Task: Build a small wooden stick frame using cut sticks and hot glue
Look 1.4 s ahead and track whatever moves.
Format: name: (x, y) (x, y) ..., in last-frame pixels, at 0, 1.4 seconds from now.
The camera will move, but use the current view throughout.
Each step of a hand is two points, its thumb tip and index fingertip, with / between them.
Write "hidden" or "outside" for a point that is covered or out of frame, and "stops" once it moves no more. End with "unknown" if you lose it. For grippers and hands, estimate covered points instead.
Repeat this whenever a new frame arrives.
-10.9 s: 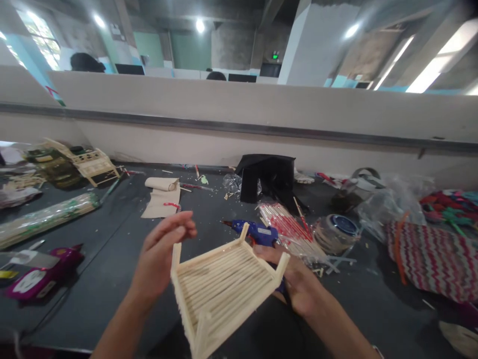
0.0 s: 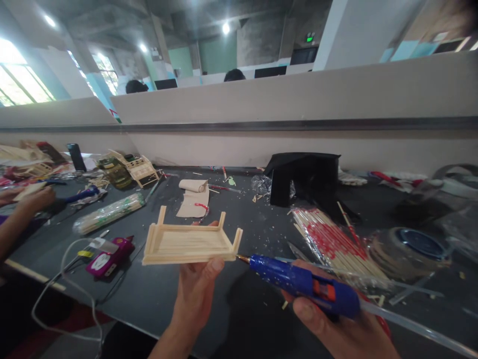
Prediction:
right hand: (289, 294)/(294, 304) (290, 298)/(290, 269)

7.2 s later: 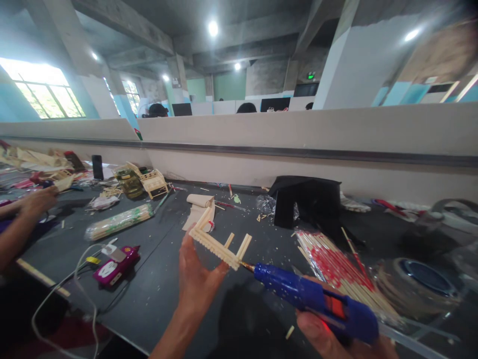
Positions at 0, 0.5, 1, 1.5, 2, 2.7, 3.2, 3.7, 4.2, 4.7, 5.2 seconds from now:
small wooden stick frame with four legs: (217, 244) (210, 241) (214, 247) (216, 256) (216, 256) (216, 256) (216, 256) (216, 256) (219, 257) (224, 267) (224, 275)
blue hot glue gun: hidden (318, 279) (300, 266) (276, 281) (250, 299) (257, 309) (267, 311) (278, 279) (278, 278) (281, 255) (277, 263)
left hand: (227, 254)/(197, 226) (228, 259)/(204, 234) (221, 259)/(228, 263) (282, 326)/(271, 279) (258, 334)/(262, 315) (268, 335)/(275, 324) (275, 343)/(283, 315) (195, 278)/(197, 260) (194, 259)/(203, 259) (210, 269)/(214, 272) (214, 280)/(219, 283)

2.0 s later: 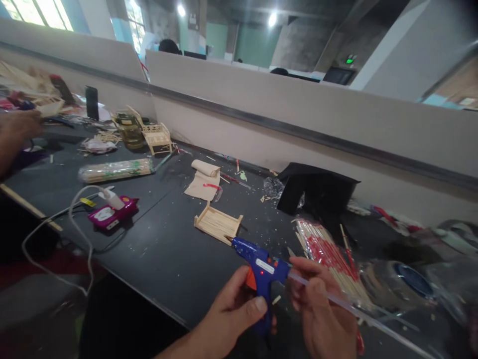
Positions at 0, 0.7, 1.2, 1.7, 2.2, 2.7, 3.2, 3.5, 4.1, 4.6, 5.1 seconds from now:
small wooden stick frame with four legs: (218, 223) (218, 223) (218, 223) (218, 223) (220, 225) (231, 236) (237, 244) (240, 249) stops
blue hot glue gun: (261, 270) (267, 280) (278, 284) (293, 258) (299, 258) (323, 238) (321, 245) (323, 248) (321, 247) stops
left hand: (270, 304)/(269, 286) (281, 307)/(282, 297) (293, 317)/(293, 291) (195, 240)/(198, 224) (194, 222)/(204, 224) (219, 235)/(221, 238) (230, 248)/(233, 250) (237, 252)/(239, 258) (239, 248)/(240, 254) (239, 251)/(239, 255) (239, 253)/(239, 256)
right hand: (308, 277)/(295, 266) (312, 293)/(315, 306) (302, 302)/(292, 271) (304, 257)/(278, 259) (302, 243)/(278, 256) (319, 229)/(300, 246) (314, 246)/(312, 270) (315, 249)/(319, 280) (309, 255)/(313, 272) (308, 256)/(327, 288) (308, 259)/(311, 277)

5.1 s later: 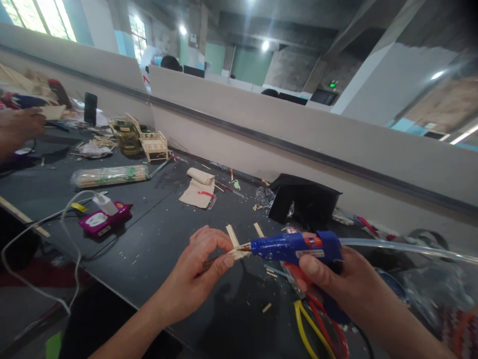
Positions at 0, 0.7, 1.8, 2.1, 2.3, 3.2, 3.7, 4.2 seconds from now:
small wooden stick frame with four legs: (233, 250) (232, 251) (223, 226) (222, 225) (221, 223) (228, 226) (262, 244) (346, 277)
blue hot glue gun: (301, 250) (304, 249) (298, 262) (291, 266) (290, 269) (302, 272) (349, 293) outside
left hand: (232, 256)/(232, 259) (228, 259)/(231, 261) (227, 245)/(230, 246) (227, 244)/(232, 245) (227, 243)/(232, 244) (230, 245)/(234, 246) (256, 254)/(258, 255) (326, 282)/(329, 284)
right hand: (292, 259)/(296, 277) (296, 250)/(308, 288) (285, 268)/(288, 263) (277, 280)/(282, 267) (278, 282)/(281, 265) (289, 284)/(290, 267) (332, 301)/(329, 285) outside/(430, 344)

